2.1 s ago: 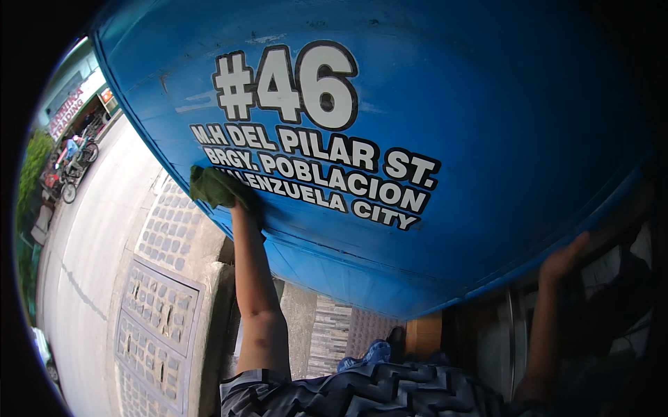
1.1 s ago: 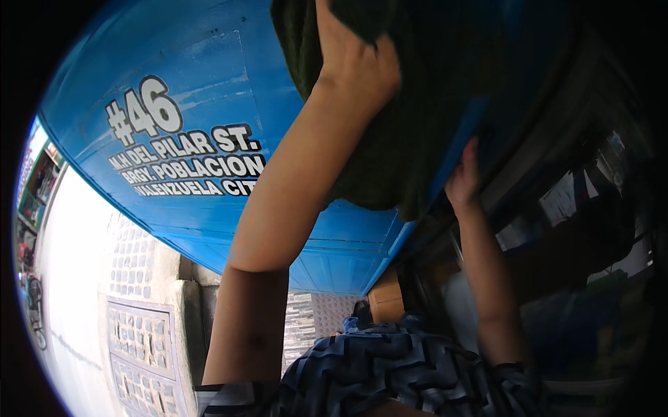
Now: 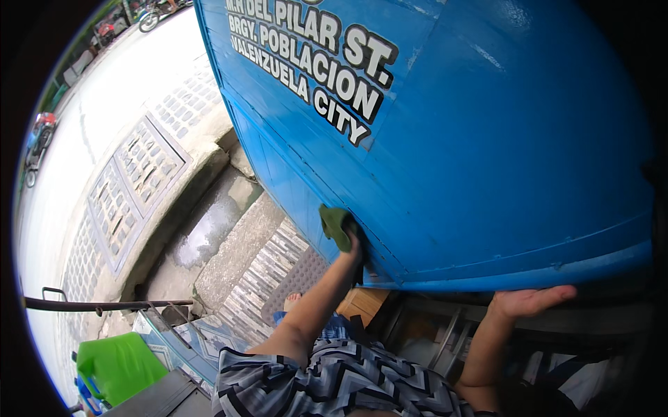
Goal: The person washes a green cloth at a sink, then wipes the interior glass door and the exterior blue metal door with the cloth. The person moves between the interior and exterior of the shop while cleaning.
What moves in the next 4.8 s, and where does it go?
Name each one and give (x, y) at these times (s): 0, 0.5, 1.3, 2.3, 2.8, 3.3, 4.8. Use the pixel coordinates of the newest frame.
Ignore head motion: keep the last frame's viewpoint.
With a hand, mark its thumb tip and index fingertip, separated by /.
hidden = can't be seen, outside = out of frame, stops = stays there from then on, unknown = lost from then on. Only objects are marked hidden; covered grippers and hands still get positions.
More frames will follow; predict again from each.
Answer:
green cloth: (338, 225) (371, 268) (272, 151) (260, 162) (285, 173) (340, 240) (239, 259)
left hand: (351, 220)/(345, 211) (379, 271)/(377, 262) (273, 148)/(282, 145) (265, 152)/(268, 150) (283, 154)/(287, 151) (359, 245)/(355, 231) (220, 264)/(230, 260)

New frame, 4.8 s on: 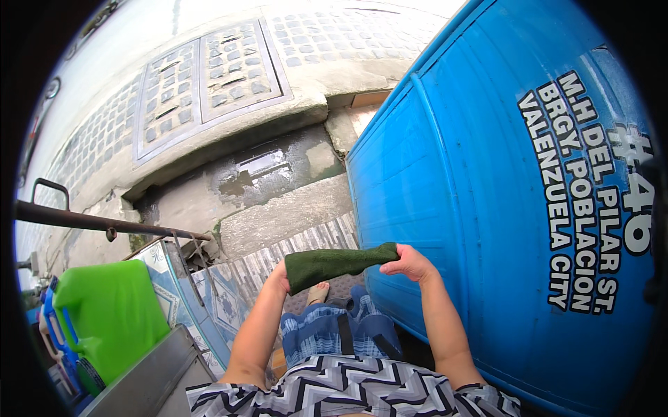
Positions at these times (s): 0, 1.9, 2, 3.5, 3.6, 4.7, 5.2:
green cloth: (336, 264) (385, 275) (392, 302) (354, 185) (355, 193) (378, 257) (382, 268)
left hand: (304, 252)/(318, 254) (326, 300)/(317, 288) (323, 300)/(314, 288) (304, 263)/(300, 254) (304, 262)/(299, 253) (312, 268)/(306, 258) (313, 274)/(308, 261)
right hand: (383, 263)/(381, 254) (380, 266)/(377, 256) (386, 292)/(382, 284) (357, 201)/(355, 193) (358, 212)/(356, 203) (380, 260)/(379, 255) (384, 283)/(383, 275)

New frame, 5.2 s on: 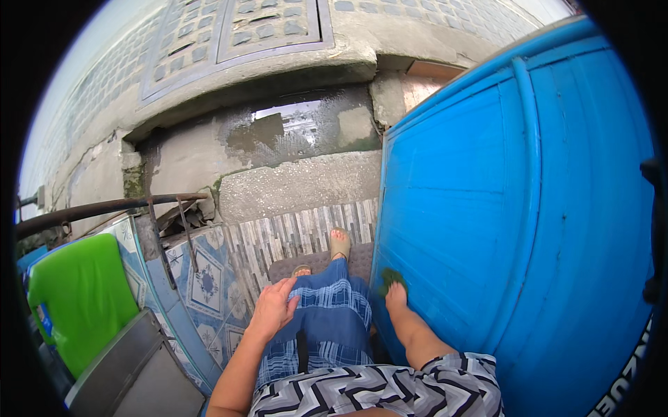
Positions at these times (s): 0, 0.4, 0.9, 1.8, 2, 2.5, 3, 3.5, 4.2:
green cloth: (391, 280) (388, 271) (372, 276) (394, 339) (441, 229) (413, 376) (425, 372) (479, 125) (453, 284)
left hand: (297, 298)/(295, 279) (296, 326)/(297, 308) (301, 291)/(302, 277) (298, 330)/(298, 310) (298, 334)/(299, 313) (296, 343)/(301, 321) (309, 350)/(316, 329) (287, 333)/(286, 311) (306, 314)/(318, 288)
right hand: (388, 299)/(390, 288) (388, 284)/(392, 274) (369, 288)/(371, 280) (395, 352)/(398, 344) (435, 262)/(438, 248) (411, 383)/(415, 371) (414, 380)/(422, 366) (468, 147)/(478, 131) (445, 300)/(456, 285)

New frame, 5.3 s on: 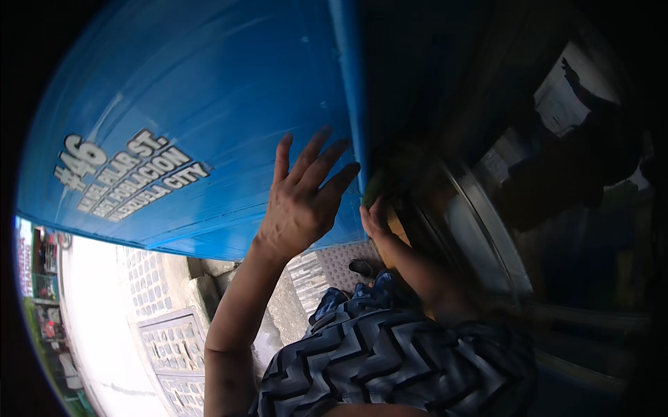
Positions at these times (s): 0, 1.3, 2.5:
green cloth: (376, 191) (359, 232) (357, 222)
left hand: (331, 184)/(347, 171) (342, 121)/(322, 111) (361, 136)/(349, 128)
right hand: (362, 202)/(376, 182) (365, 229)/(360, 225) (358, 216)/(357, 213)

